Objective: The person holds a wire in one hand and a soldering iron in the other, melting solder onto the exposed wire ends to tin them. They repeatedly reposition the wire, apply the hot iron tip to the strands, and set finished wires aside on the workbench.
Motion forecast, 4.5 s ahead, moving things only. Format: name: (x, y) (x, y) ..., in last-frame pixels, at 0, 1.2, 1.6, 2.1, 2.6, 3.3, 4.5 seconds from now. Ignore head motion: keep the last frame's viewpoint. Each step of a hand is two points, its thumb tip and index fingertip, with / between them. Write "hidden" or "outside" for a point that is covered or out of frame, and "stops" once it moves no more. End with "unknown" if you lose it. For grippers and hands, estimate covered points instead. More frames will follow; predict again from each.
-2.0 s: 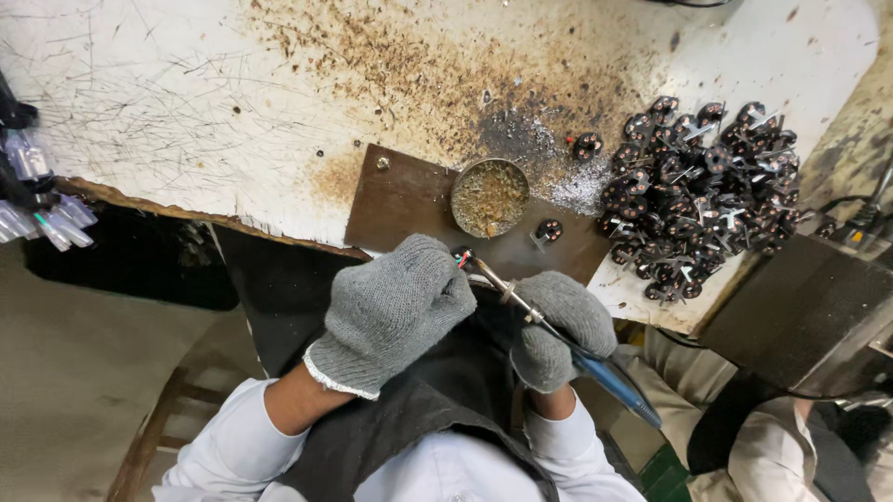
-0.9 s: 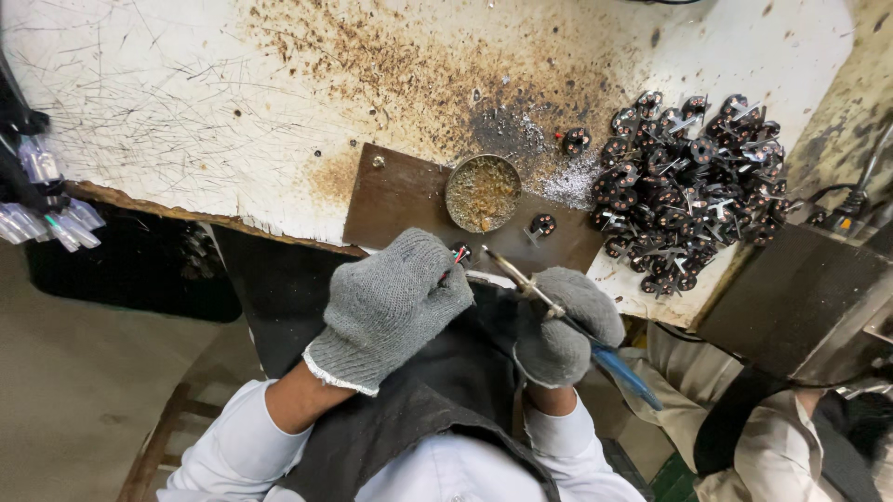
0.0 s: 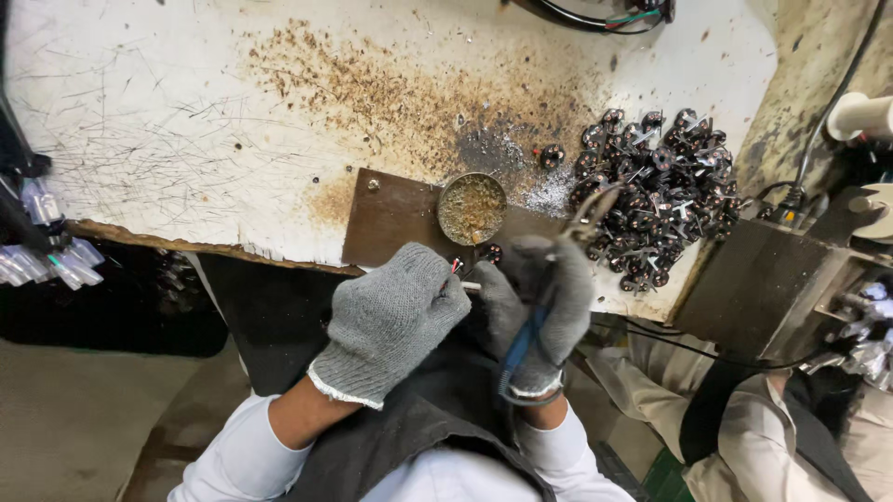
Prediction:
soldering iron with blue handle: (547, 296) (514, 315) (518, 304) (531, 310) (524, 296) (557, 300) (538, 324)
black cable with colored wires and round switch plate: (452, 271) (376, 275) (412, 291) (343, 289) outside (562, 10) (562, 10)
black cable with colored wires: hidden hidden hidden hidden hidden (49, 77) (474, 325)
left hand: (452, 281)/(439, 279) (413, 276)/(395, 274) (442, 290)/(427, 289) (348, 307)/(343, 286) outside (238, 271)/(226, 226) (459, 335)/(456, 343)
right hand: (490, 263)/(574, 230) (494, 270)/(504, 255) (509, 278)/(510, 261) (503, 272)/(510, 264) (509, 261)/(534, 243) (536, 293)/(557, 256) (481, 330)/(525, 286)

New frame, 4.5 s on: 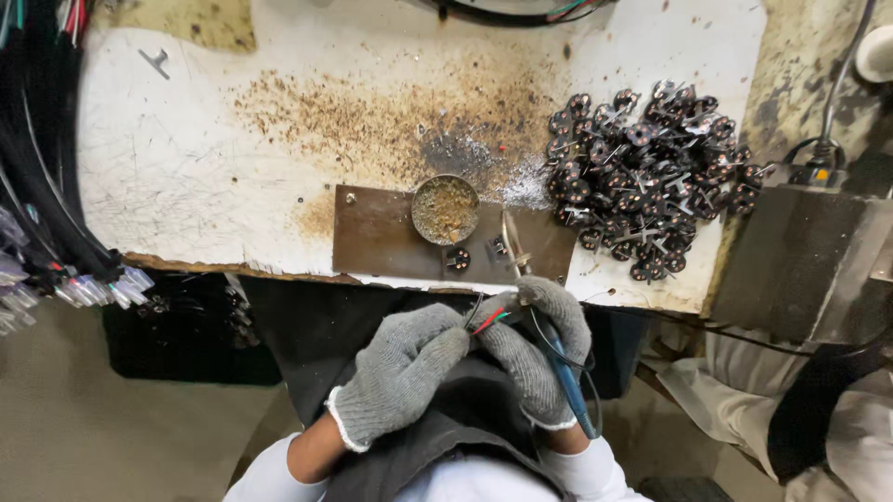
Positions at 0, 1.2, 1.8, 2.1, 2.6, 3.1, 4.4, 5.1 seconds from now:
soldering iron with blue handle: (544, 323) (539, 307) (565, 338) (558, 343) (535, 360) (559, 355) (611, 323) (535, 280)
black cable with colored wires: (477, 328) (414, 254) (434, 298) (445, 297) (446, 293) (445, 296) (443, 295) (448, 285)
left hand: (460, 338)/(461, 348) (432, 249)/(418, 253) (452, 294)/(438, 283) (458, 298)/(441, 285) (455, 297)/(444, 284) (457, 299)/(443, 285) (456, 296)/(440, 284) (455, 289)/(438, 284)
right hand: (487, 333)/(526, 285) (494, 294)/(528, 271) (521, 311)/(523, 297) (521, 337)/(529, 306) (499, 347)/(510, 314) (517, 338)/(533, 317) (608, 331)/(596, 297) (510, 252)/(535, 229)

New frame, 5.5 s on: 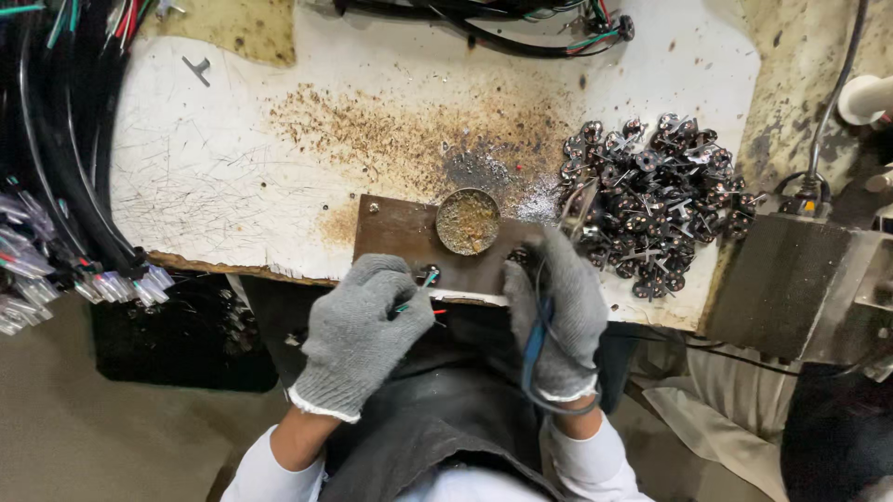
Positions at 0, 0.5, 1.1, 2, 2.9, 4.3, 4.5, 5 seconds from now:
soldering iron with blue handle: (547, 293) (570, 312) (547, 342) (550, 312) (500, 317) (501, 322) stops
black cable with colored wires: (405, 304) (448, 304) (463, 345) (428, 289) (429, 310) (433, 309) stops
round black switch plate: (428, 275) (471, 280) hidden hidden (463, 298) (457, 289) stops
left hand: (428, 298)/(412, 295) (471, 305)/(454, 294) (471, 345)/(469, 333) (455, 282)/(436, 282) (450, 296)/(439, 295) (451, 300)/(443, 295) stops
right hand: (508, 279)/(530, 256) (529, 298)/(526, 302) (492, 350)/(525, 315) (509, 294)/(539, 280) (450, 312)/(480, 295) (471, 297)/(480, 305) (468, 301)/(476, 308) (472, 304)/(482, 306)

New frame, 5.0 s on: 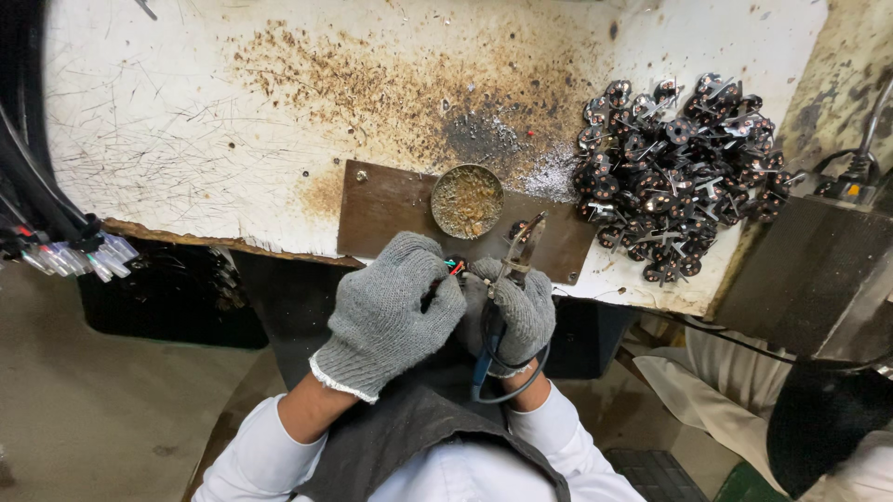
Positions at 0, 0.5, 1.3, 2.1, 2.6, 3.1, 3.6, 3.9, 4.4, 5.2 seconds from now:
soldering iron with blue handle: (500, 304) (579, 340) (552, 351) (527, 359) (548, 346) (598, 314) (589, 306) (517, 284) (610, 248) (612, 312)
black cable with colored wires: (434, 286) (437, 290) (446, 282) (450, 279) (445, 281) (444, 277) (425, 272) (412, 273) (420, 269) (419, 269)
round black switch plate: (456, 265) (457, 268) (456, 266) (457, 266) (457, 262) (458, 259) (436, 258) stops
round black switch plate: (520, 231) (520, 231) (520, 231) (520, 231) (520, 231) (520, 231) (520, 231) (487, 245) (465, 255) (465, 255)
left hand: (453, 282)/(440, 273) (454, 282)/(441, 276) (459, 278)/(444, 269) (459, 282)/(445, 278) (460, 282)/(443, 275) (459, 274)/(441, 272) (440, 269)/(425, 267) (430, 273)/(416, 269) (434, 272)/(424, 264) (436, 268)/(422, 265)
right hand: (471, 280)/(482, 282) (535, 327)/(533, 305) (513, 337)/(513, 307) (496, 342)/(503, 311) (506, 331)/(508, 303) (562, 308)/(564, 290) (563, 262)/(567, 242) (485, 258)/(508, 239) (578, 222)/(611, 209) (572, 263)/(600, 258)

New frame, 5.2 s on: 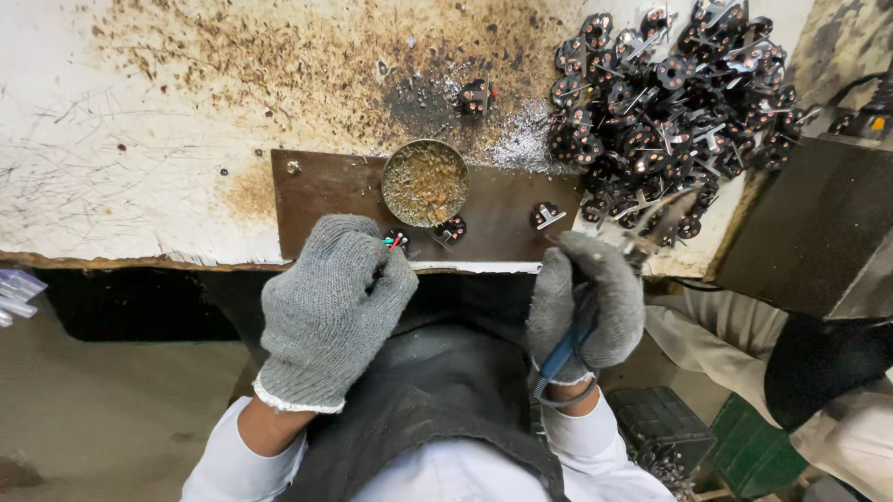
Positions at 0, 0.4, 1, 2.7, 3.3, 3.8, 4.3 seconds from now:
soldering iron with blue handle: (603, 290) (555, 265) (531, 278) (653, 329) (559, 266) (563, 286) (526, 270)
black cable with colored wires: (382, 261) (382, 261) (381, 270) hidden outside stops
black cable with colored wires: hidden hidden hidden hidden (115, 150) outside outside
round black switch plate: (396, 241) (395, 244) (400, 252) hidden outside stops
round black switch plate: (547, 216) (516, 224) (495, 231) (494, 211) stops
left hand: (402, 257)/(384, 256) (397, 259)/(381, 261) (395, 272)/(376, 276) outside (85, 131)/outside outside outside
right hand: (555, 237)/(586, 229) (515, 230)/(534, 213) (507, 248)/(505, 242) (608, 307)/(618, 268) (521, 227)/(532, 207) (525, 240)/(535, 226) (483, 239)/(477, 231)

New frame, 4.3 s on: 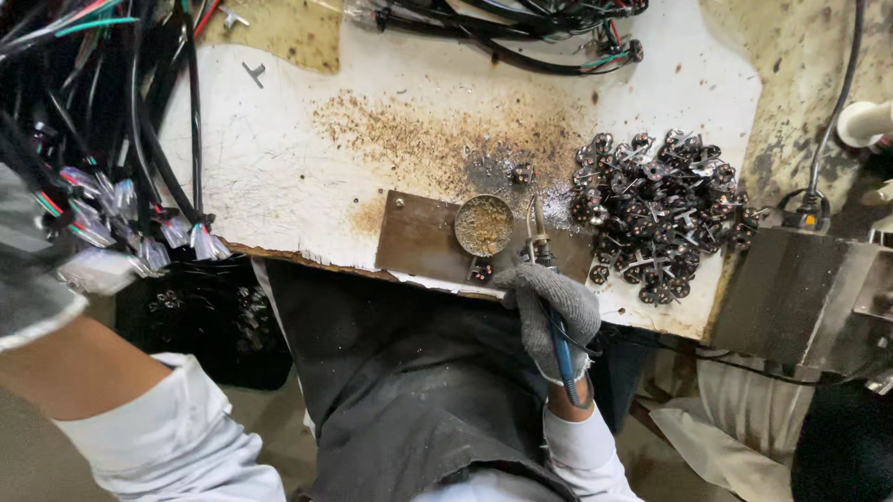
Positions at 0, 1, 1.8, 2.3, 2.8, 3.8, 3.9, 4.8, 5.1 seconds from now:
soldering iron with blue handle: (551, 307) (662, 319) (564, 334) (596, 299) (571, 321) (548, 368) (562, 365) (552, 365) (533, 368)
black cable with colored wires: (28, 174) (488, 335) (485, 343) (444, 302) (427, 309) (453, 311) stops
left hand: (68, 181)/(73, 163) (483, 343)/(479, 339) (487, 346)/(480, 337) (471, 296)/(462, 289) (467, 289)/(455, 279) (480, 307)/(466, 292) stops
right hand: (519, 282)/(516, 274) (560, 336)/(607, 300) (511, 344)/(551, 298) (537, 288)/(580, 258) (544, 322)/(550, 290) (522, 361)/(527, 334) (528, 346)/(531, 327) (522, 353)/(532, 328) (519, 355)/(527, 334)

